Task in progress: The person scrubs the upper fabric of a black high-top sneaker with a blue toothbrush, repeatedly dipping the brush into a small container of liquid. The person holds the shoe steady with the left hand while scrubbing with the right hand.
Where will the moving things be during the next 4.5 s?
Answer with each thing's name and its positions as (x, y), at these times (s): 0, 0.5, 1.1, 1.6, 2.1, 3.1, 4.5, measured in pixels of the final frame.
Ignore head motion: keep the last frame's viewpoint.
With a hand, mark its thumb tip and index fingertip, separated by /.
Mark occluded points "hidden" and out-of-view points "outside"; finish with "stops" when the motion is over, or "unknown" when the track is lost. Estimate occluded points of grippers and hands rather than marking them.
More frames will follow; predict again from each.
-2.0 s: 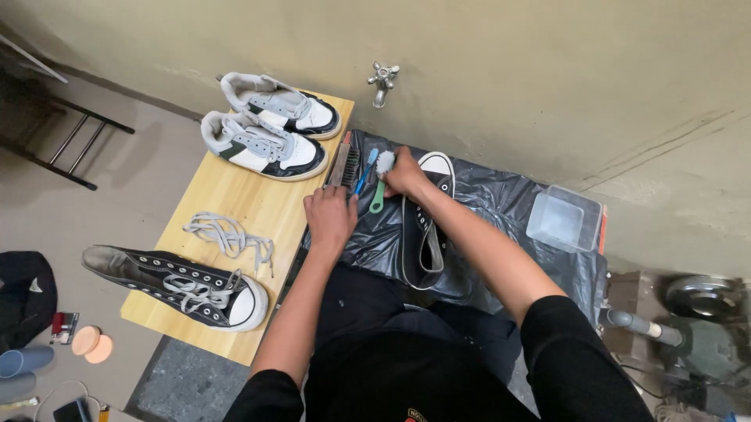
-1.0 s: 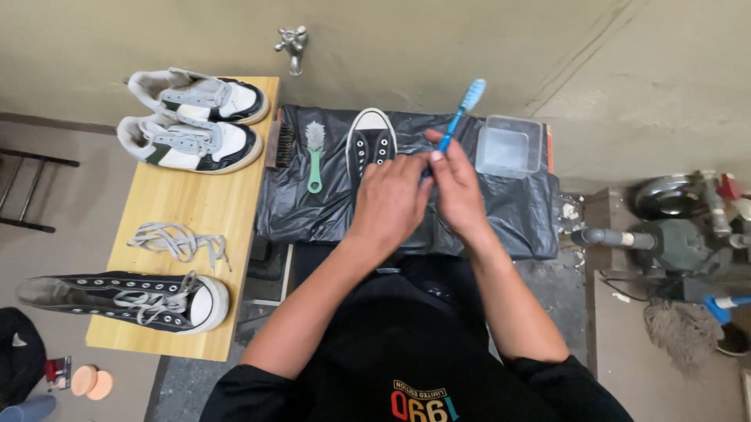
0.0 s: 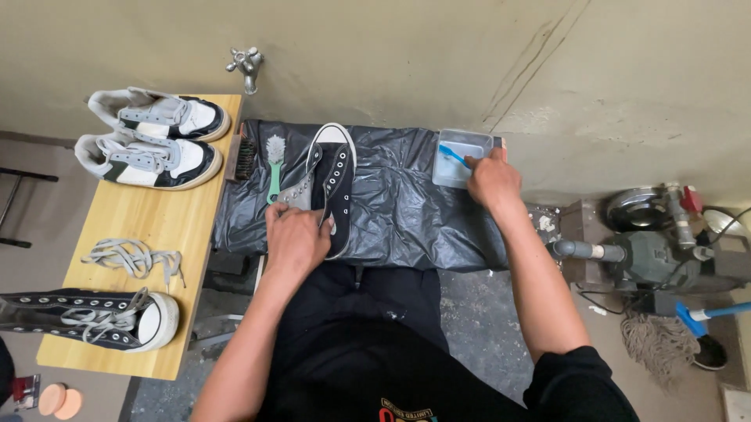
black high-top sneaker without laces: (329, 190) (327, 186) (296, 201) (280, 198) (281, 200) (315, 207) (323, 208)
blue toothbrush: (462, 161) (472, 161) (393, 205) (333, 202) (307, 238) (339, 241) (377, 196)
left hand: (330, 224)/(326, 225) (307, 217)/(312, 215) (272, 225)/(263, 214) (262, 225)/(259, 220) (263, 222)/(256, 223) (295, 224)/(287, 218) (306, 235)/(289, 220)
right hand: (480, 176)/(465, 161) (483, 180)/(480, 166) (406, 224)/(402, 208) (344, 211)/(341, 203) (320, 242)/(316, 235) (351, 254)/(340, 243) (389, 226)/(381, 201)

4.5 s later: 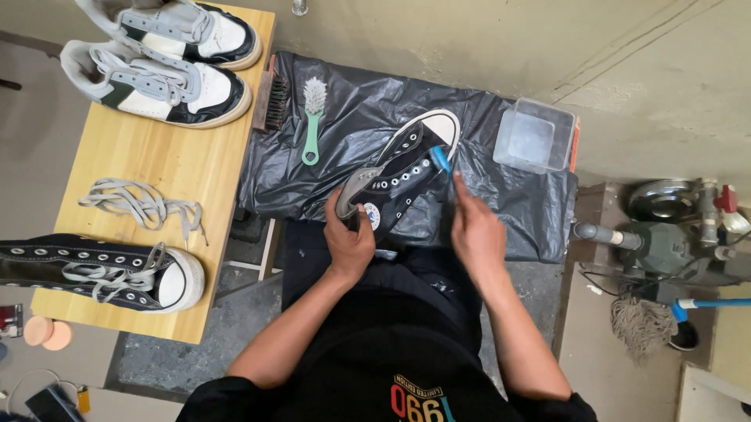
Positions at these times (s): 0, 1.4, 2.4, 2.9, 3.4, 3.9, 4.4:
blue toothbrush: (448, 170) (400, 204) (462, 159) (466, 163) (449, 175) stops
right hand: (459, 207)/(453, 176) (424, 233)/(404, 212) (481, 191)/(469, 162) (478, 195)/(469, 166) (462, 206)/(450, 180) stops

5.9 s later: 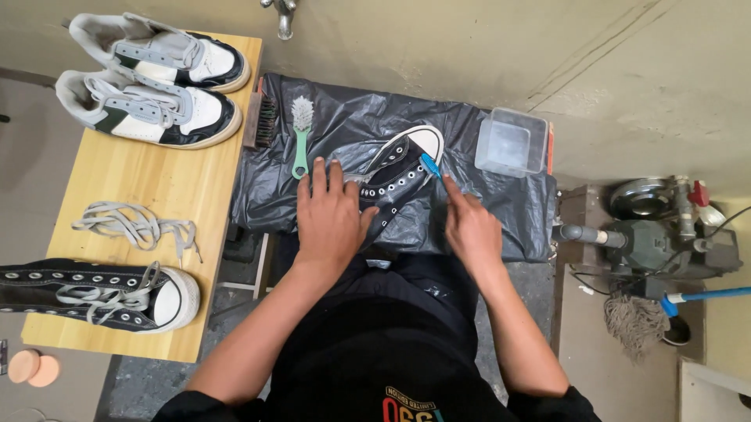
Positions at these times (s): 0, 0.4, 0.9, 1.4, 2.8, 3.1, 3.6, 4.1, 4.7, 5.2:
blue toothbrush: (439, 176) (436, 174) (442, 171) (440, 177) (394, 206) (393, 203) (400, 191) (424, 179) (433, 163) (452, 156)
left hand: (374, 214)/(348, 187) (371, 203)/(364, 203) (370, 207)/(346, 195) (369, 203)/(357, 196) (349, 194)/(352, 195) (349, 193)/(353, 193) (351, 195)/(354, 192) (352, 194)/(354, 194) (353, 202)/(352, 206) (350, 200)/(350, 206)
right hand: (452, 206)/(442, 179) (451, 206)/(439, 178) (454, 205)/(444, 178) (452, 212)/(442, 182) (406, 233)/(397, 209) (402, 224)/(394, 201) (411, 218)/(401, 193) (441, 207)/(427, 179) (447, 191)/(436, 167) (465, 186)/(456, 161)

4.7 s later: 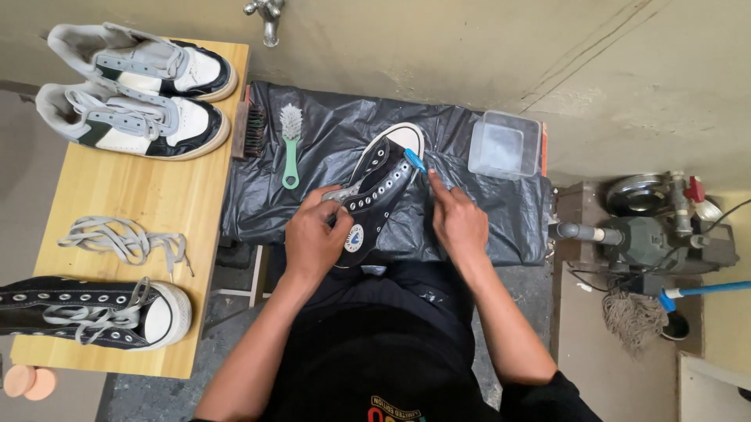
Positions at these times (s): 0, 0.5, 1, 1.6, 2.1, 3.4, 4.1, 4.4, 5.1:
blue toothbrush: (425, 170) (444, 162) (432, 168) (387, 222) (368, 224) (393, 200) (357, 223) (385, 209) (410, 197)
left hand: (344, 213)/(342, 216) (340, 211)/(340, 216) (341, 211)/(341, 216) (340, 222)/(329, 249) (328, 227)/(327, 251) (325, 228)/(320, 253) stops
right hand: (439, 198)/(428, 174) (458, 192)/(448, 168) (449, 194)/(436, 170) (402, 247)/(390, 226) (380, 261)/(369, 228) (402, 235)/(396, 200) (376, 257)/(361, 227) (398, 245)/(387, 215) (428, 232)/(414, 198)

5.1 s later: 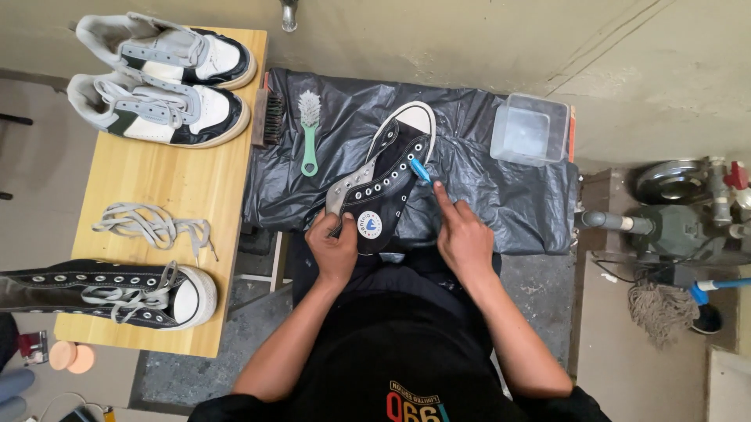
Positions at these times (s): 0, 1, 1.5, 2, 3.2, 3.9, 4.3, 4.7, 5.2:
black high-top sneaker without laces: (385, 179) (387, 181) (387, 184) (384, 188) (381, 194) stops
blue toothbrush: (429, 182) (409, 217) (419, 200) (422, 183) (433, 184) (434, 189) (394, 235) (427, 184) (430, 189)
right hand: (448, 218)/(434, 183) (434, 242)/(413, 220) (442, 231)/(423, 208) (442, 216)/(426, 188) (449, 213)/(436, 184) (447, 221)/(435, 193) (409, 263)/(393, 235) (447, 216)/(430, 183) (446, 213)/(443, 175)

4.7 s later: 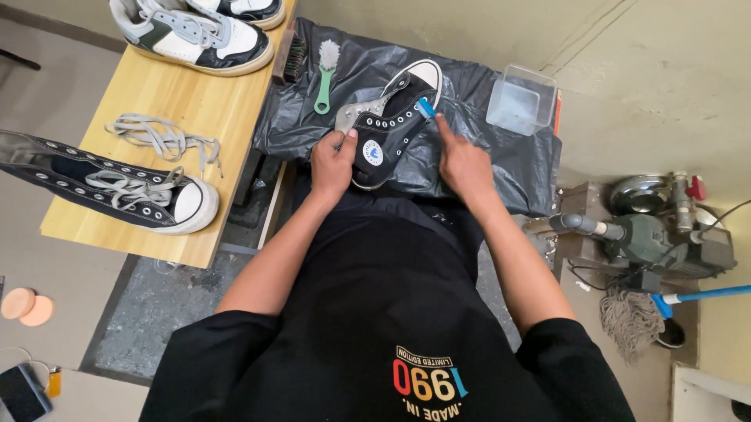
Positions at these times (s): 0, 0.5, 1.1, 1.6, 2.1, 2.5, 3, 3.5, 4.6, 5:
black high-top sneaker without laces: (391, 124) (391, 125) (391, 125) (392, 127) (389, 126) (392, 122) (396, 100) (397, 94) (385, 71) (357, 77)
blue toothbrush: (434, 117) (437, 121) (414, 142) (393, 156) (413, 138) (443, 118) (424, 124) (446, 118) (445, 73) (408, 52)
left hand: (351, 132)/(345, 158) (353, 132)/(346, 158) (353, 132)/(345, 158) (353, 130)/(345, 157) (354, 131)/(346, 157) (369, 118)/(351, 143) (368, 99)/(348, 116) (379, 133)/(350, 108) (363, 83)/(353, 95) (311, 82)/(301, 82)
right hand: (449, 149)/(437, 117) (448, 144)/(450, 108) (430, 171)/(420, 143) (407, 185)/(397, 158) (426, 168)/(415, 141) (452, 151)/(447, 121) (432, 159)/(425, 128) (454, 143)/(450, 118) (453, 95)/(445, 66) (428, 79)/(413, 51)

